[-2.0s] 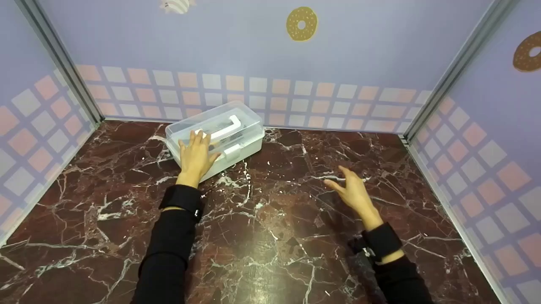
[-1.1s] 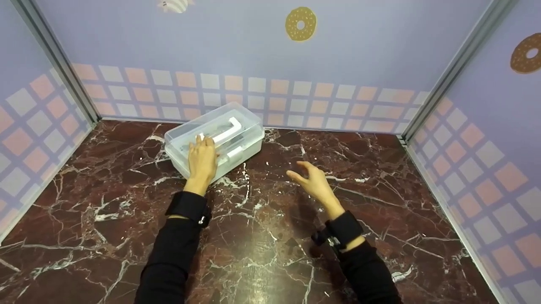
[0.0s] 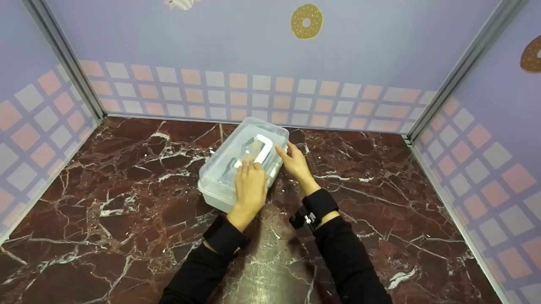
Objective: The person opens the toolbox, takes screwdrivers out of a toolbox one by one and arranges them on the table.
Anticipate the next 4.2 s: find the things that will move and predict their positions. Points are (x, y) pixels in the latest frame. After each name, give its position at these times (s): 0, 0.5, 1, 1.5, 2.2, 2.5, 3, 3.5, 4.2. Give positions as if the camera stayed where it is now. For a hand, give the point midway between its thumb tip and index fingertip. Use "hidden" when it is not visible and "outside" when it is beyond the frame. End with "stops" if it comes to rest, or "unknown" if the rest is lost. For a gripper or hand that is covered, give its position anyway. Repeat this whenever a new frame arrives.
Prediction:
white plastic toolbox with clear lid: (243, 165) (250, 172) (255, 177) (258, 181) (283, 193) (290, 197) stops
left hand: (256, 167) (269, 173) (239, 154) (237, 160) (263, 178) (269, 181) stops
right hand: (280, 140) (281, 145) (284, 147) (287, 149) (305, 158) (311, 160) (312, 175) (314, 184) (318, 184)

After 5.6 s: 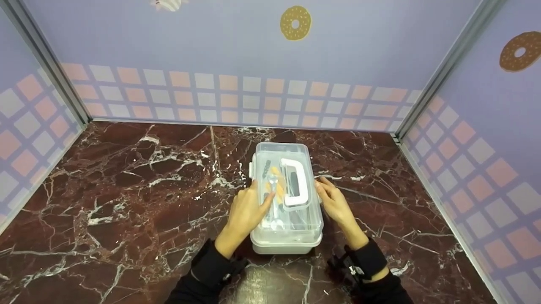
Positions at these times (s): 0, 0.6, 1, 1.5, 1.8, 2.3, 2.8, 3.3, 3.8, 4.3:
white plastic toolbox with clear lid: (286, 198) (284, 196) (282, 194) (282, 193) (281, 193) (279, 195) (264, 196) (254, 198) stops
left hand: (264, 183) (253, 179) (293, 196) (309, 208) (305, 206) (265, 189) (200, 202) (173, 219) (170, 227) (172, 207)
right hand: (312, 179) (304, 167) (296, 160) (293, 159) (302, 163) (310, 200) stops

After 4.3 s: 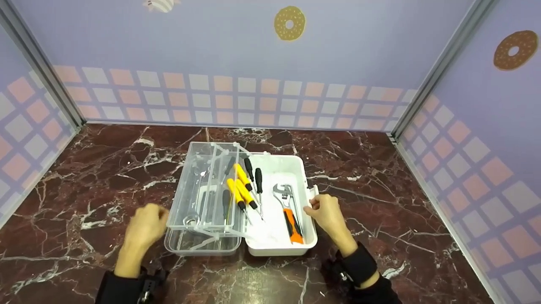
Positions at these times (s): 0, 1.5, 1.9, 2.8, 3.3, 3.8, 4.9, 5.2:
black-handled screwdriver: (260, 185) (260, 185) (260, 186) (258, 176) (270, 153) (336, 147) (394, 196) (396, 205)
left hand: (166, 210) (179, 184) stops
right hand: (305, 204) (265, 170) (258, 169) (256, 169) (268, 140) (331, 134) (394, 186) (393, 193)

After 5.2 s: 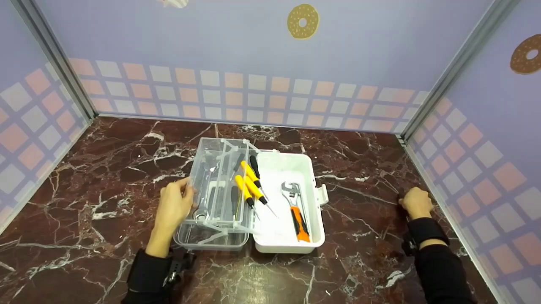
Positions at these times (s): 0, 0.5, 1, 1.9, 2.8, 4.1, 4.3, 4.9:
yellow-handled screwdriver: (253, 177) (253, 177) (253, 177) (253, 177) (252, 175) (260, 173) (263, 165) (319, 148)
right hand: (401, 195) (399, 197) (394, 186) (296, 156) (253, 174) (260, 174) (263, 169) (316, 152)

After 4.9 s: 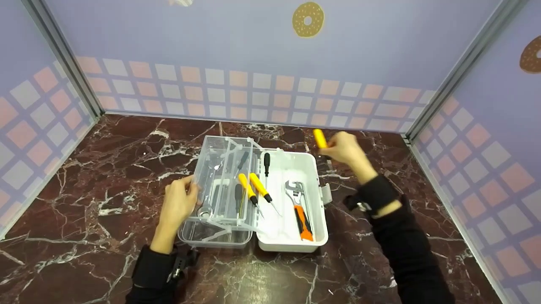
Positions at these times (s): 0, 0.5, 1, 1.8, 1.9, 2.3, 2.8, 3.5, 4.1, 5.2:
yellow-handled screwdriver: (324, 147) (372, 167) (398, 196) (398, 205) stops
right hand: (320, 151) (369, 168) (393, 194) (394, 206) (395, 206) (396, 194) (364, 175) (284, 177) (262, 189) (264, 189)

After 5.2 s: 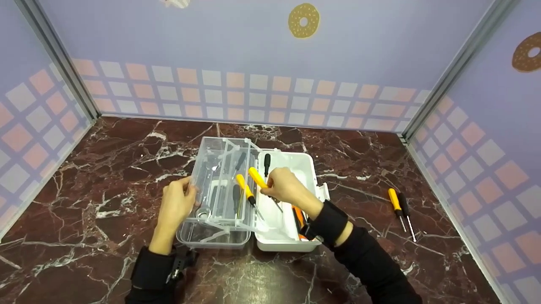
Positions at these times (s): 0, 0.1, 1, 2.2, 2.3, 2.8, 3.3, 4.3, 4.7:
yellow-handled screwdriver: (264, 186) (267, 183) (345, 181) (387, 204) stops
right hand: (262, 189) (265, 186) (342, 183) (384, 204) (384, 203) (384, 201) (371, 182) (277, 173) (254, 187)

